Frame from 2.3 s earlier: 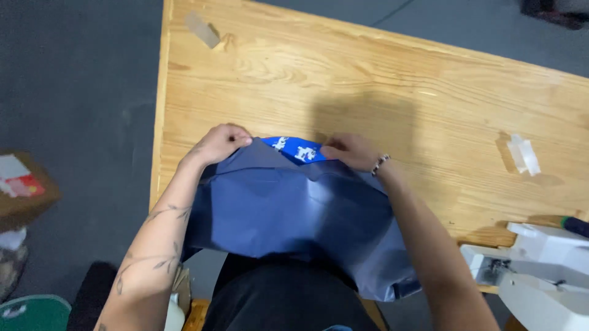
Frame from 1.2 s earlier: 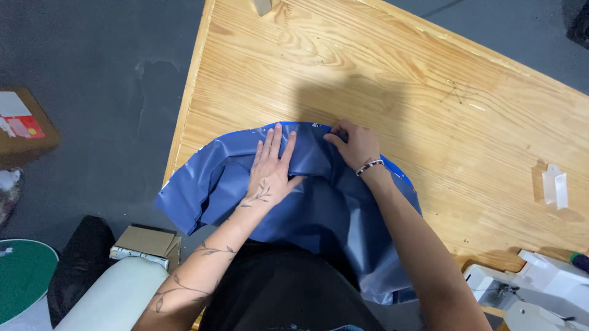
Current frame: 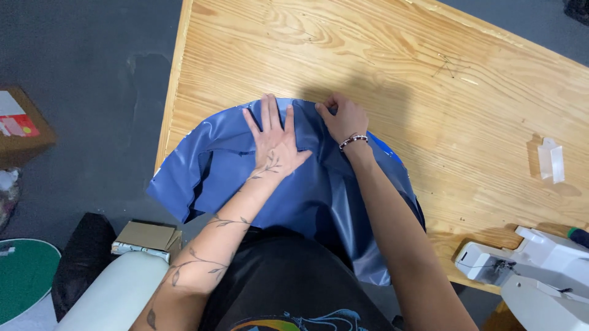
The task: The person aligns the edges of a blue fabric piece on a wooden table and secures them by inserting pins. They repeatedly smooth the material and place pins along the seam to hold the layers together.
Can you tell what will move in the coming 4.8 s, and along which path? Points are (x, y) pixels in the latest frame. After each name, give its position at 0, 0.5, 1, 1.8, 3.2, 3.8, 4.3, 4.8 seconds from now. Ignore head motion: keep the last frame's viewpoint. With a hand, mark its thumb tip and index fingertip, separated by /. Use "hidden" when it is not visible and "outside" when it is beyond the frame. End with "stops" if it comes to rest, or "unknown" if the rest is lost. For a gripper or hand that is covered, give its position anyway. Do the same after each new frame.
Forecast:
small sewing pin: hidden hidden hidden (417, 84) (305, 106) (302, 104) (297, 104) (295, 105)
left hand: (309, 155)/(291, 109) (297, 155)/(291, 104) (309, 155)/(305, 106) (309, 156)/(304, 106) (304, 157)/(291, 105) (299, 156)/(290, 107) (300, 160)/(288, 108) (302, 162)/(290, 109)
right hand: (316, 106)/(326, 109) (317, 107)/(327, 110) (318, 108)/(325, 109) (423, 80)/(426, 80) (307, 109)/(308, 105) (304, 103)/(305, 103) (300, 103)/(302, 103) (300, 106)/(300, 105)

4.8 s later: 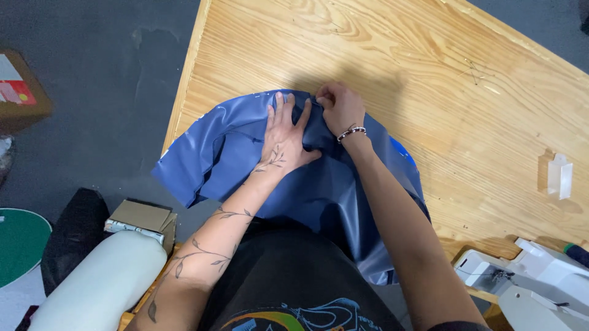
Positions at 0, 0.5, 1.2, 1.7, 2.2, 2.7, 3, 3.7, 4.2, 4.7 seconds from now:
blue fabric piece: (299, 171) (305, 171) (332, 181) (329, 181) (327, 181) (323, 178) (319, 178) (316, 174) (318, 177) (321, 178)
left hand: (317, 156)/(310, 101) (309, 148)/(311, 102) (349, 159)/(364, 124) (334, 152)/(358, 124) (335, 151)/(365, 125) (336, 150)/(364, 123) (338, 145)/(362, 123) (339, 149)/(363, 123) (338, 162)/(360, 117) (343, 162)/(357, 118)
right hand: (317, 98)/(318, 98) (343, 109)/(348, 101) (368, 144)/(384, 135) (374, 143)/(383, 142) (385, 139)/(390, 138) (401, 123)/(400, 124) (471, 84)/(482, 81) (364, 118)/(366, 115) stops

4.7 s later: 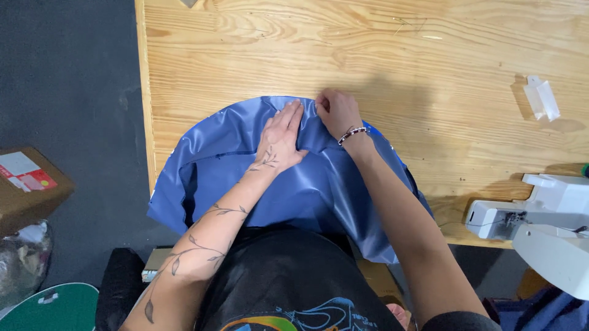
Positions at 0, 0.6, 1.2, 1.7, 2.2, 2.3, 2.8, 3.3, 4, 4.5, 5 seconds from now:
blue fabric piece: (293, 173) (294, 174) (292, 177) (297, 176) (322, 181) (322, 183) (335, 216) (310, 257) (298, 245) (296, 226) (300, 210)
left hand: (305, 152)/(303, 106) (306, 150)/(300, 109) (303, 154)/(300, 111) (301, 151)/(303, 108) (334, 149)/(363, 137) (334, 157)/(364, 147) (350, 187)/(359, 166) (294, 224)/(295, 225) (288, 220)/(294, 203) (322, 201)/(325, 187) (323, 173)/(325, 165)
right hand: (317, 106)/(319, 104) (313, 103)/(314, 101) (310, 104)/(310, 102) (356, 97)/(354, 84) (383, 148)/(384, 137) (372, 154)/(376, 139) (411, 202)/(414, 197) (380, 236)/(375, 232) (343, 210)/(343, 199) (341, 198)/(343, 186) (388, 90)/(396, 82)

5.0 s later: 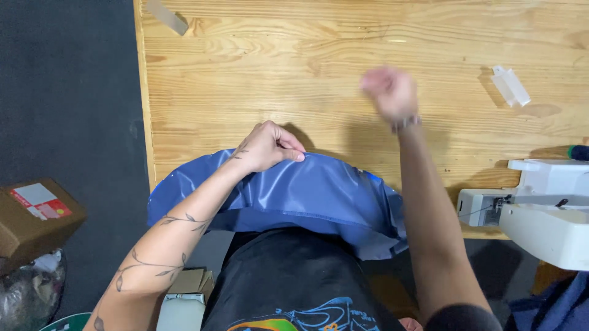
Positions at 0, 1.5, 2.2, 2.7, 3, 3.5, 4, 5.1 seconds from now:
blue fabric piece: (283, 195) (278, 198) (284, 198) (283, 206) (286, 214) (291, 209) (302, 204) (303, 203)
small sewing pin: hidden (305, 164) (302, 166) (306, 177) (305, 186) hidden hidden hidden
left hand: (302, 159)/(304, 152) (304, 166)/(306, 160) (301, 166)/(306, 149) (287, 172)/(297, 171) (295, 186)/(304, 185) (301, 166)/(306, 180) (340, 189)/(337, 180) (339, 181)/(329, 179)
right hand: (358, 83)/(364, 75) (306, 167)/(310, 165) (305, 171)/(306, 168) (306, 184)/(309, 176) (307, 195)/(308, 184) (342, 172)/(339, 151) (349, 194)/(351, 178) (381, 49)/(376, 49)

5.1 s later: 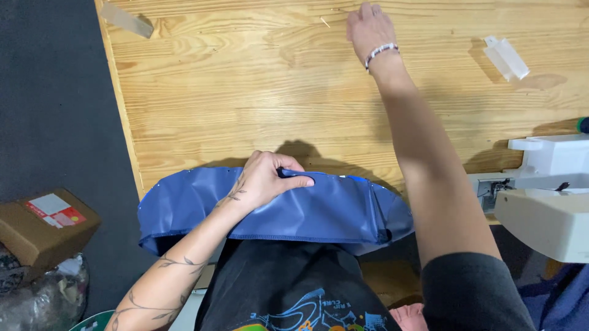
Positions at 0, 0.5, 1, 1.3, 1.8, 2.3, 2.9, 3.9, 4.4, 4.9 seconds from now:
blue fabric piece: (276, 208) (275, 208) (268, 200) (269, 199) (262, 204) (263, 203) (261, 209) stops
small sewing pin: hidden (356, 70) (315, 95) (309, 110) (298, 139) (286, 172) (283, 179) (294, 174) (293, 175) (289, 177)
left hand: (313, 182)/(304, 180) (317, 183)/(308, 180) (265, 141)/(270, 158) (250, 133)/(258, 153) (276, 179)/(280, 171) (281, 179)/(283, 166) (283, 184)/(285, 160) (275, 182)/(265, 170) (276, 177)/(255, 174) (279, 183)/(261, 178)
right hand: (359, 31)/(354, 31) (357, 71)/(359, 69) (316, 101)/(314, 90) (319, 153)/(311, 154) (303, 168)/(301, 158) (287, 175)/(288, 167) (279, 180)/(284, 176) (302, 177)/(306, 176) (301, 177)/(306, 175) (294, 176)/(296, 171)

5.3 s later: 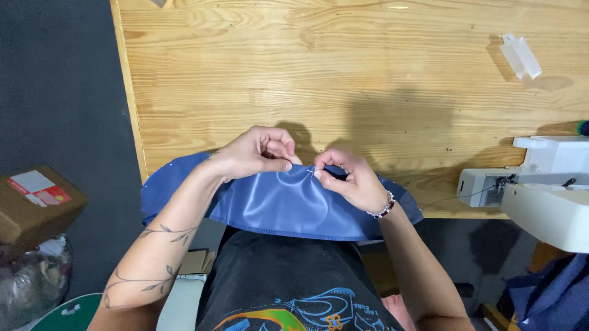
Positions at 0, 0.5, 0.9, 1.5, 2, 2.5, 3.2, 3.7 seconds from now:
blue fabric piece: (281, 199) (274, 207) (273, 210) (275, 197) (270, 197) (258, 242) outside outside
left hand: (294, 171)/(297, 157) (294, 181)/(289, 163) (295, 185)/(290, 165) (195, 156)/(177, 133) (158, 209)/(152, 205) (143, 236)/(139, 229) outside outside
right hand: (315, 172)/(316, 169) (310, 182)/(311, 177) (301, 188)/(309, 175) (352, 154)/(352, 136) (375, 225)/(398, 188) (367, 281)/(375, 277) outside outside

